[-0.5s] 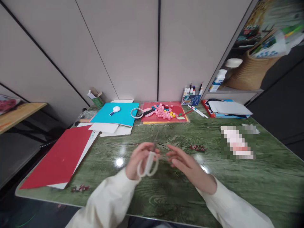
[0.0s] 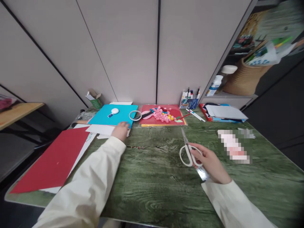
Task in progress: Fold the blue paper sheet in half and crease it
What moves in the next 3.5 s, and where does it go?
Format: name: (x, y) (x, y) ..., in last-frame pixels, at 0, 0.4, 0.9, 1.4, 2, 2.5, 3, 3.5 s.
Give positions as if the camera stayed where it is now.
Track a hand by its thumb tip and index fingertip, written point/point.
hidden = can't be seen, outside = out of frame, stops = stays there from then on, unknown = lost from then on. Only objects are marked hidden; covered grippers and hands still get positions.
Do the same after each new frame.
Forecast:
white-handled scissors: (188, 148) (185, 149) (186, 150) (187, 150) (185, 148) (187, 147) (194, 145) (190, 148)
blue paper sheet: (114, 115) (114, 116) (113, 121) (110, 130) stops
white tape roll: (135, 115) (135, 115) (135, 115) (135, 115) (135, 115) (163, 111) (177, 114) (177, 114)
white oval case: (114, 111) (114, 111) (114, 111) (114, 111) (114, 111) (114, 111) (114, 111) (116, 127)
pink paper sheet: hidden hidden (91, 121) (87, 129) stops
left hand: (130, 132)/(132, 127) (120, 130)/(121, 126) (120, 134)/(124, 132) (119, 144)/(122, 142) (133, 136)/(134, 130) (163, 118)/(162, 117) (157, 124)/(159, 123) (115, 131)/(116, 126)
right hand: (190, 151)/(186, 146) (189, 151)/(185, 146) (190, 151)/(185, 144) (191, 151)/(186, 145) (189, 150)/(184, 145) (192, 149)/(187, 144) (197, 147)/(193, 141) (194, 150)/(190, 144)

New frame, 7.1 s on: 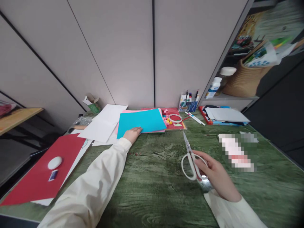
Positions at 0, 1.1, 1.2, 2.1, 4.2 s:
white-handled scissors: (190, 156) (194, 154) (195, 153) (197, 157) (197, 157)
blue paper sheet: (141, 122) (131, 111) (132, 111) (147, 118) (163, 143)
left hand: (140, 134)/(142, 130) (113, 111)/(112, 108) unknown
right hand: (195, 160)/(191, 152) (196, 156)/(196, 149) (197, 156)/(197, 149) (201, 143)/(195, 124) unknown

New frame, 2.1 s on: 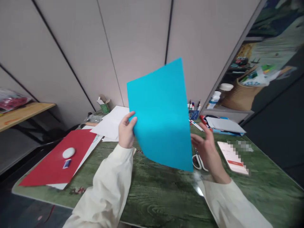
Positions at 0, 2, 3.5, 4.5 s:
blue paper sheet: (161, 117) (178, 131) (176, 147) (179, 151)
left hand: (136, 117)/(133, 112) (167, 131)/(162, 117) (165, 126)/(168, 122) (168, 130)/(168, 137)
right hand: (205, 138)/(199, 125) (262, 148)/(298, 113) (195, 130)/(194, 117) (205, 127)/(202, 118)

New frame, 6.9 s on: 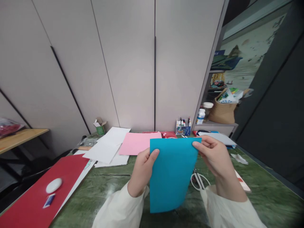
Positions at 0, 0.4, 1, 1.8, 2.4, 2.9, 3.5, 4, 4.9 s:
left hand: (157, 149)/(158, 158) (158, 149)/(158, 159) (158, 150)/(159, 159) (158, 150)/(159, 158) (152, 144)/(154, 150) (157, 147)/(159, 153) (158, 148)/(154, 159) (159, 150)/(155, 159) (159, 149)/(159, 158)
right hand: (193, 143)/(194, 142) (193, 142)/(193, 142) (193, 143)/(194, 142) (194, 143)/(194, 142) (185, 147)/(185, 145) (188, 144)/(186, 139) (191, 143)/(191, 144) (193, 141)/(190, 135) (194, 139)/(193, 139)

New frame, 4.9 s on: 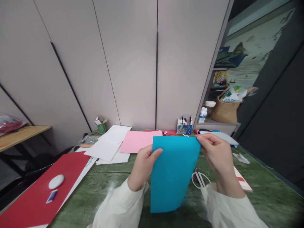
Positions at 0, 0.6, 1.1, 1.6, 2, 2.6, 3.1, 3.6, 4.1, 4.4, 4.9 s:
blue paper sheet: (171, 172) (174, 178) (171, 172) (171, 171) (170, 168) (174, 170) (173, 171) (174, 171) (173, 172) (172, 170) (171, 168)
left hand: (161, 148)/(161, 156) (161, 147)/(157, 158) (159, 145)/(158, 155) (157, 144)/(159, 149) (156, 145)/(146, 130) (161, 157)/(165, 150) (160, 155)/(162, 144) (159, 155)/(161, 144) (159, 154)/(159, 141) (157, 152)/(157, 138) (157, 150)/(156, 136)
right hand: (197, 138)/(196, 138) (195, 138)/(196, 145) (193, 142)/(203, 151) (196, 141)/(200, 150) (197, 138)/(197, 146) (201, 138)/(200, 143) (201, 138)/(202, 145) (203, 139)/(202, 146) (202, 138)/(200, 144) (194, 141)/(195, 143) (192, 140)/(193, 143)

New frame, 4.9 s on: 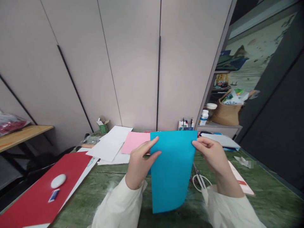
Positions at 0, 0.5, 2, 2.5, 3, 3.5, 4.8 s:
blue paper sheet: (172, 170) (173, 174) (175, 175) (176, 168) (175, 157) (172, 157) (172, 154)
left hand: (158, 152)/(158, 137) (159, 152)/(161, 142) (160, 151)/(157, 135) (162, 153)/(161, 138) (163, 158)/(157, 133) (160, 155)/(156, 131) (159, 154)/(154, 131)

